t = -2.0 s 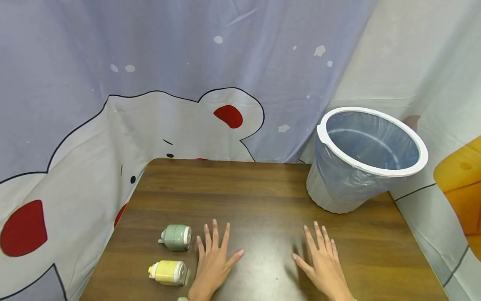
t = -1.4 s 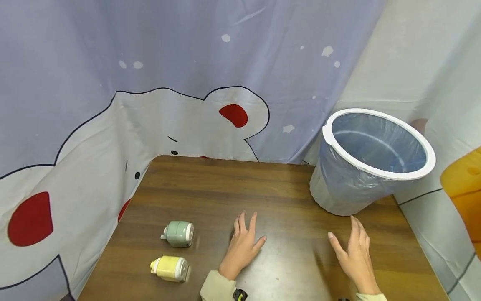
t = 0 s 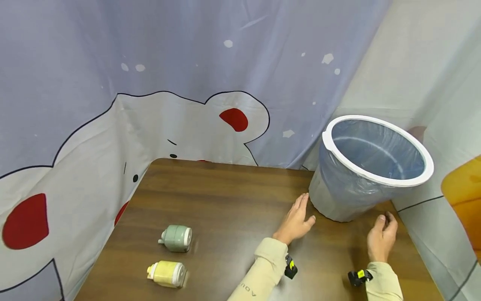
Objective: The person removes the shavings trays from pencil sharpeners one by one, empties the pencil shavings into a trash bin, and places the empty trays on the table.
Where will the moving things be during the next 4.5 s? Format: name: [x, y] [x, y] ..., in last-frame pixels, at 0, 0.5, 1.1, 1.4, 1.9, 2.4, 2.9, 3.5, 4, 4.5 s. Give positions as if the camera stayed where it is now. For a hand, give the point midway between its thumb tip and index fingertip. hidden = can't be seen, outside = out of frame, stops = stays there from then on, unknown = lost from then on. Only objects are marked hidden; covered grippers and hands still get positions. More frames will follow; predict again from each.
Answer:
white trash bin with blue liner: [365, 170] [365, 170] [365, 170] [365, 170] [365, 170] [364, 173] [362, 177] [356, 178] [355, 179] [339, 183]
left hand: [307, 203] [315, 206] [319, 206] [324, 205] [326, 207] [326, 207] [319, 211] [313, 213] [311, 214] [295, 222]
right hand: [380, 212] [381, 207] [383, 199] [379, 199] [373, 205] [370, 209] [364, 219] [364, 219] [368, 208] [354, 215]

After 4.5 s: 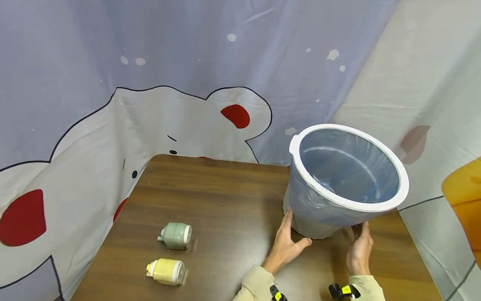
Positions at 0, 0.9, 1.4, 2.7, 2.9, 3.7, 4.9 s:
white trash bin with blue liner: [342, 182] [299, 189] [285, 188] [281, 188] stops
left hand: [296, 221] [260, 233] [246, 228] [221, 234] [206, 241] [180, 252] [179, 256]
right hand: [356, 214] [322, 225] [309, 226] [289, 243] [273, 248] [229, 247] [186, 269]

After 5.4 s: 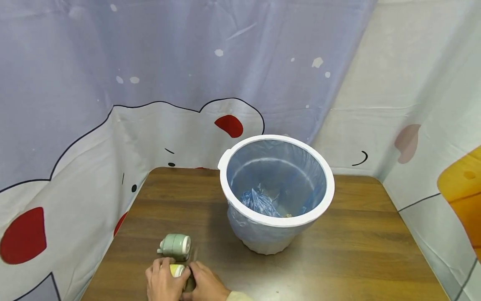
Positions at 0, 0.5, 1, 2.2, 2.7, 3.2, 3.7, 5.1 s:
translucent yellowish shavings tray: hidden [188, 280] [189, 280] [191, 280] [191, 280] [192, 280] [197, 278] [204, 274]
right hand: [180, 280] [182, 276] [182, 278] [181, 278] [181, 277] [186, 278] [196, 276] [205, 270]

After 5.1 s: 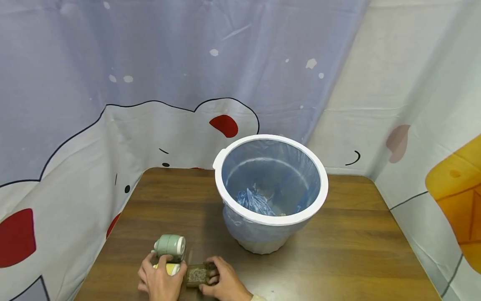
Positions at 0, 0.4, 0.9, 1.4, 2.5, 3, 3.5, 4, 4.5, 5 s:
translucent yellowish shavings tray: [199, 275] [202, 276] [209, 276] [216, 278] [237, 274] [246, 276] [254, 277] [262, 273] [273, 269] [278, 270]
left hand: [177, 258] [177, 258] [177, 258] [178, 258] [178, 255] [179, 253] [182, 249] [179, 243] [179, 232] [181, 226]
right hand: [200, 271] [205, 272] [210, 272] [217, 274] [238, 269] [248, 271] [256, 271] [265, 268] [275, 265] [280, 264]

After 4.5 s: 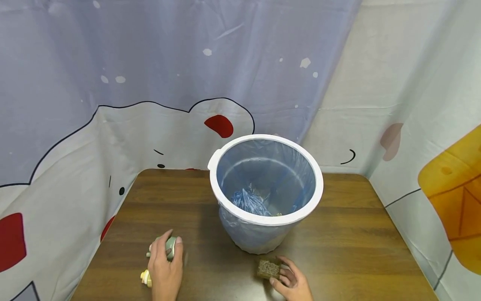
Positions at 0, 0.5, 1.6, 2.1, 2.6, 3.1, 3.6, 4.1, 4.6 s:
translucent yellowish shavings tray: [269, 269] [275, 270] [289, 261] [295, 254] [296, 252] [300, 250] [304, 246] stops
left hand: [174, 233] [176, 228] [182, 221] [187, 226] [192, 227] [198, 223] [200, 218] [204, 214] [208, 210]
right hand: [271, 265] [277, 264] [291, 258] [298, 252] [299, 250] [304, 248] [309, 246] stops

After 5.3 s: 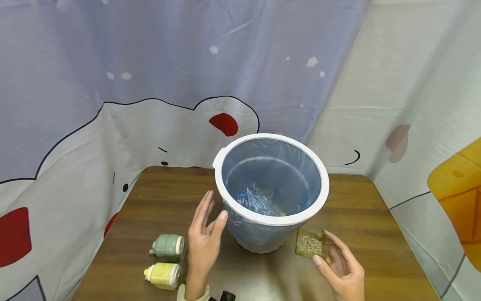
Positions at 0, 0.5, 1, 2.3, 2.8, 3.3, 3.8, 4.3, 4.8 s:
translucent yellowish shavings tray: [311, 244] [312, 245] [312, 245] [317, 245] [321, 245] [322, 241] [320, 230] [314, 219] [311, 209]
left hand: [217, 202] [221, 200] [226, 196] [234, 196] stops
right hand: [317, 244] [317, 245] [317, 247] [324, 245] [329, 243] [330, 241] [327, 230] [320, 221] [316, 212]

